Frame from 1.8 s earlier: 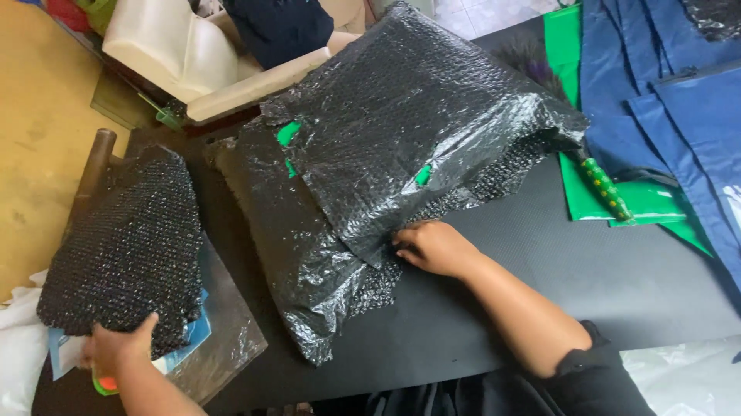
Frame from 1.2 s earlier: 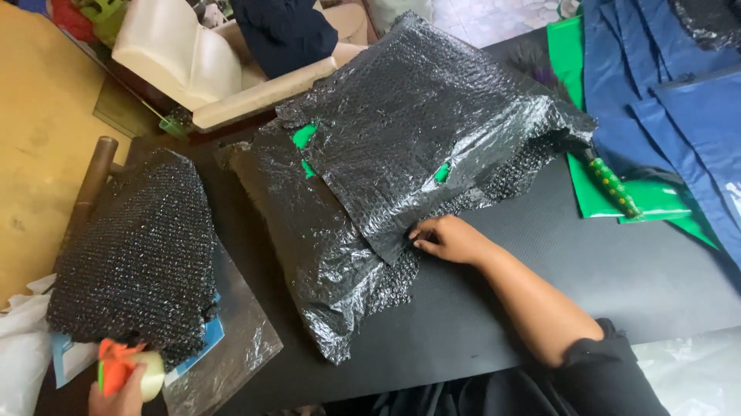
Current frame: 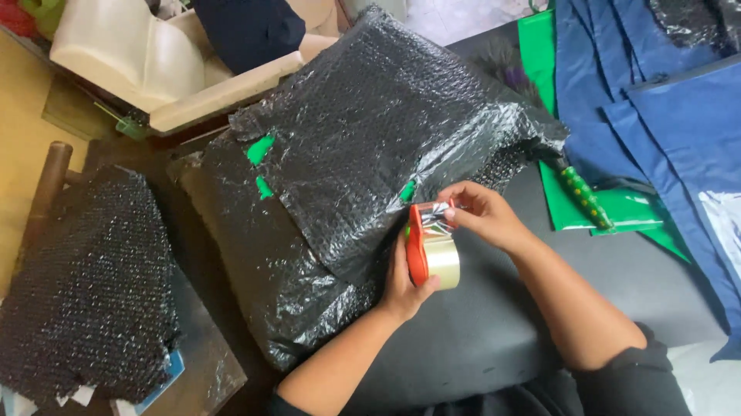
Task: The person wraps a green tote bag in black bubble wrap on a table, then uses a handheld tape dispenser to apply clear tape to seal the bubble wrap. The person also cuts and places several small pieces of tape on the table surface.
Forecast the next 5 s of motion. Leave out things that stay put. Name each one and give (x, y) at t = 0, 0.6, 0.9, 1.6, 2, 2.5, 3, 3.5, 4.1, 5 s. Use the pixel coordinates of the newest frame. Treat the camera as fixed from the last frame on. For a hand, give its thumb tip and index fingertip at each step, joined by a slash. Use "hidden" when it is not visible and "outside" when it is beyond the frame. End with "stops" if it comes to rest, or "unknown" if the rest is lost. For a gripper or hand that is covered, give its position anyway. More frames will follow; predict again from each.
orange and green tape dispenser: (431, 248) (427, 245) (424, 240) (432, 242) (442, 246) (459, 261) (449, 268) (448, 266) (450, 266) (335, 340)
piece of clear tape: hidden hidden hidden hidden hidden (514, 209) (494, 215) (480, 224) (479, 232) (498, 220)
left hand: (449, 280)/(417, 225) (440, 281)/(399, 227) (453, 271)/(426, 232) (454, 282)/(435, 271) (463, 298)/(440, 271) (462, 312)/(450, 278) (455, 310)/(431, 298) (450, 308)/(443, 292) (448, 306)/(442, 290) (356, 385)/(341, 353)
right hand: (442, 216)/(438, 198) (442, 217)/(443, 212) (443, 204)/(446, 209) (452, 221)/(465, 216) (479, 223)/(490, 221) (529, 197)/(550, 203) (498, 180)/(515, 182) (463, 207)/(483, 200) (477, 227)/(489, 219) (503, 215)/(514, 210)

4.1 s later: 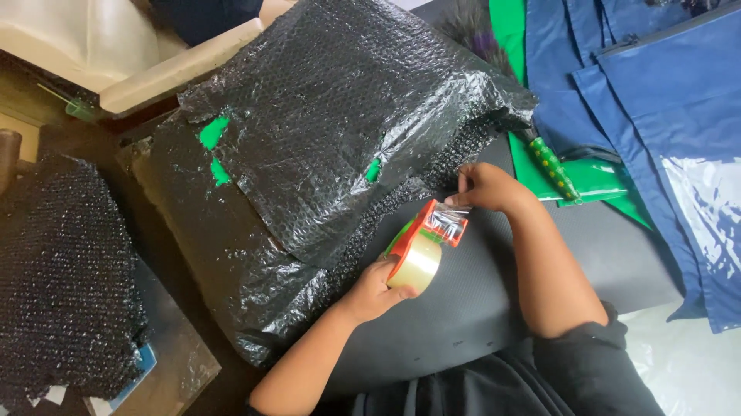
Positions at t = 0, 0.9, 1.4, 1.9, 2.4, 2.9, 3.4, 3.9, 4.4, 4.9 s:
green tote bag wrapped in black bubble wrap: (317, 155) (317, 155) (317, 155) (322, 162) (368, 172) (396, 152) (407, 152) (397, 159) (395, 164) (399, 156)
orange and green tape dispenser: (421, 250) (305, 334) (140, 363) (137, 377) stops
piece of clear tape: (454, 210) (470, 199) (442, 188) (352, 218) (341, 179) (447, 132) (346, 126) (348, 120) (352, 204) (376, 169)
left hand: (422, 289)/(416, 273) (331, 375)/(313, 345) (182, 357)/(167, 373) (224, 290)/(199, 278) (421, 415)/(397, 311) (481, 342)/(474, 305) (444, 324)/(412, 246) (439, 295)/(409, 220) (439, 293)/(405, 222) (412, 274)/(388, 222)
right hand: (452, 205)/(464, 196) (475, 193)/(486, 188) (453, 185)/(448, 178) (377, 225)/(357, 220) (390, 251)/(359, 184) (463, 199)/(454, 137) (412, 150)/(362, 124) (405, 165)/(362, 114) (408, 222)/(352, 200) (409, 213)/(379, 166)

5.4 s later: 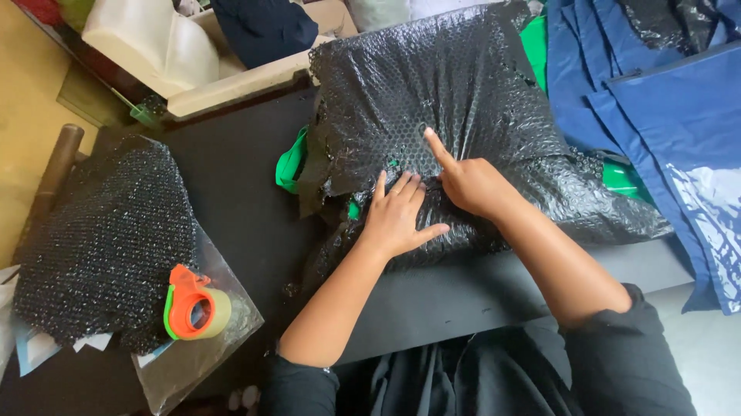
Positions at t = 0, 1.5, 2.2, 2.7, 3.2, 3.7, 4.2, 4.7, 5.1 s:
piece of clear tape: (424, 135) (438, 199) (442, 172) (433, 174) stops
left hand: (448, 228)/(423, 187) (435, 220)/(420, 189) (434, 222)/(419, 189) (435, 223)/(419, 189) (436, 223)/(420, 188) (437, 225)/(421, 190) (437, 226)/(421, 192) stops
right hand: (445, 178)/(427, 131) (449, 203)/(454, 192) (431, 191)/(435, 164) (428, 183)/(431, 171) (434, 178)/(438, 163) (437, 172)/(443, 162) (436, 176)/(440, 167) (405, 227)/(421, 170) (411, 246)/(426, 176)

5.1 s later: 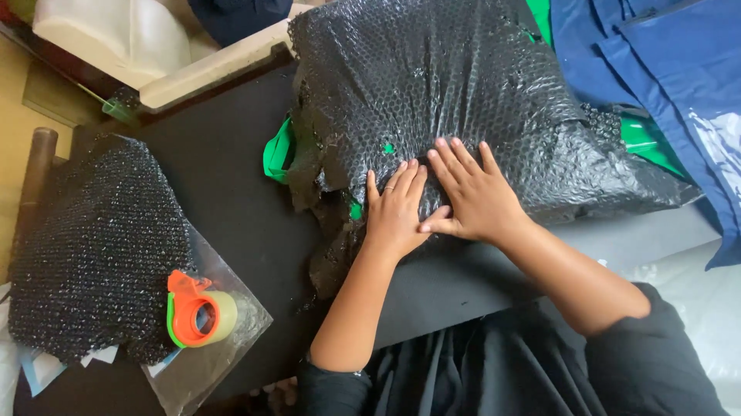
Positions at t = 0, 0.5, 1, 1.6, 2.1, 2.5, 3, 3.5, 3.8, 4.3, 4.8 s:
green tote bag wrapped in black bubble wrap: (435, 113) (437, 106) (442, 103) (447, 103) (448, 110) (450, 105) (432, 119) (405, 97) stops
left hand: (444, 211)/(424, 169) (443, 209)/(423, 165) (473, 225)/(445, 164) (484, 214)/(446, 162) (373, 191)/(342, 159) (387, 212)/(360, 180) (523, 249)/(462, 194) (470, 190)/(464, 162) (379, 218)/(375, 198) (369, 219)/(372, 195) (361, 215)/(368, 203)
right hand: (421, 231)/(432, 153) (420, 255)/(439, 171) (453, 250)/(464, 167) (470, 233)/(448, 154) (508, 246)/(506, 207) (550, 201)/(550, 174) (538, 110)/(555, 70) (534, 131)/(517, 88) (539, 106)/(518, 65) (445, 203)/(441, 157) (447, 187)/(439, 153)

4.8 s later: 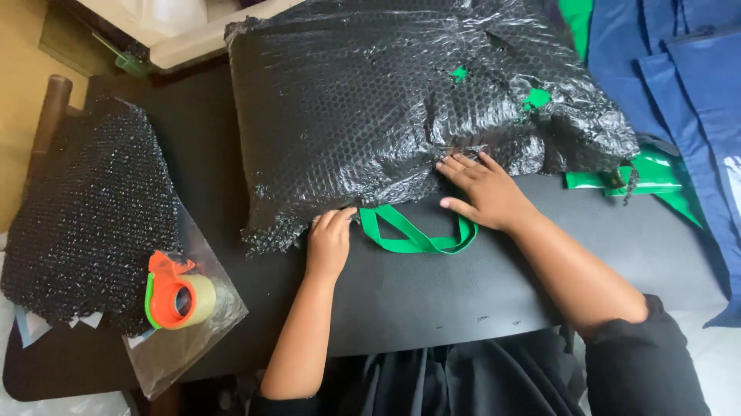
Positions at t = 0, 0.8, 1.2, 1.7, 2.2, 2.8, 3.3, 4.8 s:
green tote bag wrapped in black bubble wrap: (408, 106) (414, 97) (406, 75) stops
orange and green tape dispenser: (178, 294) (178, 294) (178, 294) (176, 289) (197, 277) (406, 192) (411, 203) (416, 192)
left hand: (347, 219)/(355, 208) (418, 225)/(403, 178) (399, 193)/(384, 158) (201, 282)/(123, 295) (235, 297)/(179, 287) (420, 233)/(381, 179) (422, 239)/(387, 179) (424, 231)/(414, 219)
right hand: (439, 204)/(437, 165) (445, 202)/(442, 171) (472, 169)/(473, 162) (490, 158)/(489, 152) (500, 152)/(498, 151) (432, 165)/(417, 144) (420, 183)/(427, 145) (425, 174)/(441, 167)

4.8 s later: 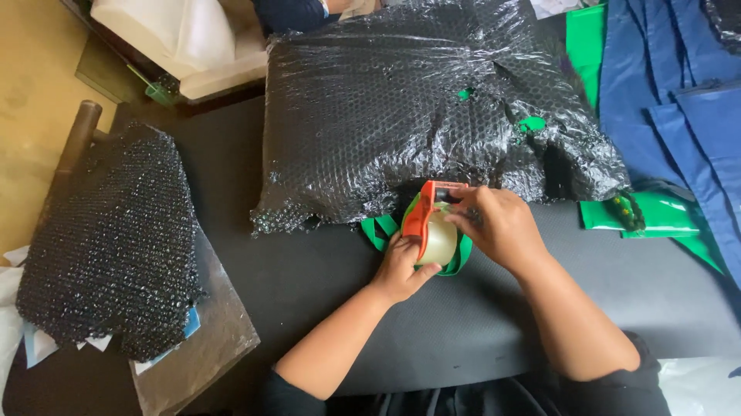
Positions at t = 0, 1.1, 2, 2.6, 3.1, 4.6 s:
orange and green tape dispenser: (433, 226) (443, 239) (447, 248) (450, 250) (454, 262) (463, 278)
piece of clear tape: hidden (504, 210) (487, 201) (486, 214) (541, 225) (710, 346)
left hand: (442, 266)/(431, 253) (446, 283)/(430, 263) (453, 291)/(442, 265) (460, 292)/(443, 273) (458, 304)/(441, 285) (453, 317)/(444, 296)
right hand: (447, 211)/(463, 204) (517, 208)/(542, 220) (478, 188)/(498, 186) (474, 207)/(487, 206) (537, 212)/(546, 203) (717, 351)/outside

